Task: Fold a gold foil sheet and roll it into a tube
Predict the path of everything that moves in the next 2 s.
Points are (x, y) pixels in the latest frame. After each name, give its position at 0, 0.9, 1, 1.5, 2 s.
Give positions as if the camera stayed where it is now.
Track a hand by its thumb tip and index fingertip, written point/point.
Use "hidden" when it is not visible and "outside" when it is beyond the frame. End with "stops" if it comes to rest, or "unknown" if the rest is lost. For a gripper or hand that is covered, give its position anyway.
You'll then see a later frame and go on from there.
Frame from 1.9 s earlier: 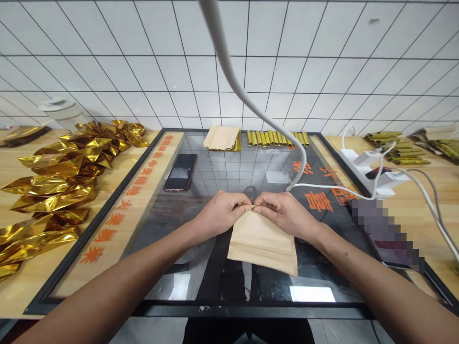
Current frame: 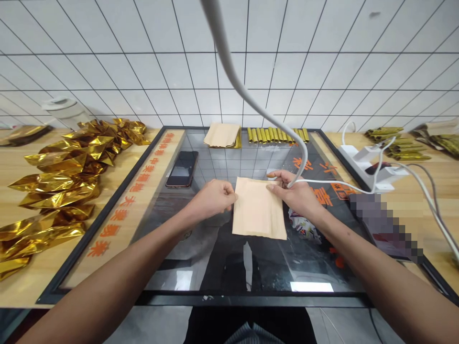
tan-backed gold foil sheet: (258, 207) (257, 197) (260, 200) (255, 205) (254, 204)
left hand: (235, 195)/(230, 199) (247, 218)/(256, 193) (245, 220)/(251, 192) (257, 215)/(258, 196) (257, 214)/(256, 195)
right hand: (268, 186)/(268, 178) (216, 233)/(217, 196) (208, 239)/(211, 200) (252, 198)/(253, 182) (255, 196)/(256, 180)

